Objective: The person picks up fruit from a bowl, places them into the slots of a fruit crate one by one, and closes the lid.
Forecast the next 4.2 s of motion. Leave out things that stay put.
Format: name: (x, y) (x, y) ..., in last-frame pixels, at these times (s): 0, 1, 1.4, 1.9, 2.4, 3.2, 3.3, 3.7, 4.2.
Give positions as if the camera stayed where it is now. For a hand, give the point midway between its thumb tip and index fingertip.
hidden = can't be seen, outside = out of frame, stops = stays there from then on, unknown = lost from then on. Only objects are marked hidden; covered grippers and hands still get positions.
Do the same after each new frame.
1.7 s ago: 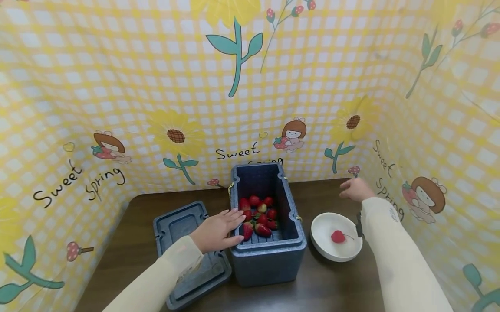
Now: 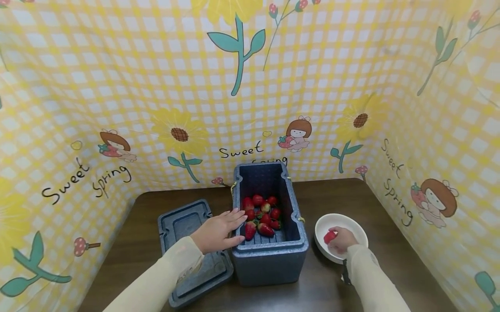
red strawberry: (330, 237) (334, 205) (332, 195) (310, 178) (286, 168) (259, 170) (256, 174) (255, 186) (255, 190)
right hand: (320, 238) (323, 205) (320, 196) (300, 179) (276, 169) (249, 172) (248, 175) (248, 187) (248, 190)

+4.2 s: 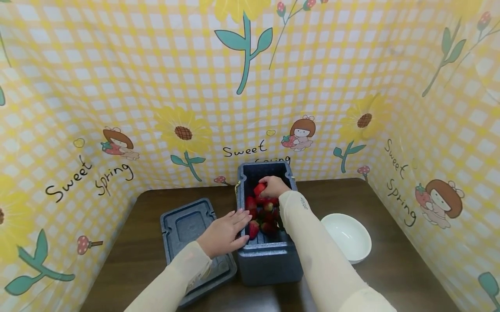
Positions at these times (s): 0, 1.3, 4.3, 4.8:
blue-gray foam crate lid: (196, 245) (192, 252) hidden (186, 221)
left hand: (242, 226) (156, 243) unknown
right hand: (251, 189) (189, 216) (224, 188) (254, 181)

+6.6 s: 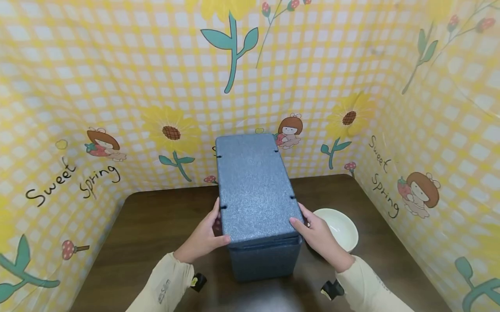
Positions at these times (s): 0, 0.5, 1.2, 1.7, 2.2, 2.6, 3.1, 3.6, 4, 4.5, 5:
blue-gray foam crate lid: (255, 185) (259, 195) stops
left hand: (217, 212) (223, 220) (247, 210) (253, 214) (244, 220) (234, 220) (235, 222) (243, 212) (248, 213) (247, 215) (248, 219)
right hand: (286, 209) (286, 214) (260, 204) (256, 208) (268, 207) (276, 210) (277, 212) (263, 210) (256, 212) stops

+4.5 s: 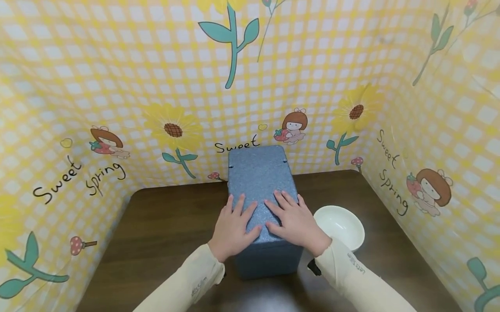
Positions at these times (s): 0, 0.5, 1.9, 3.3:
left hand: (250, 213) (250, 217) (248, 193) unknown
right hand: (258, 211) (259, 212) (255, 192) unknown

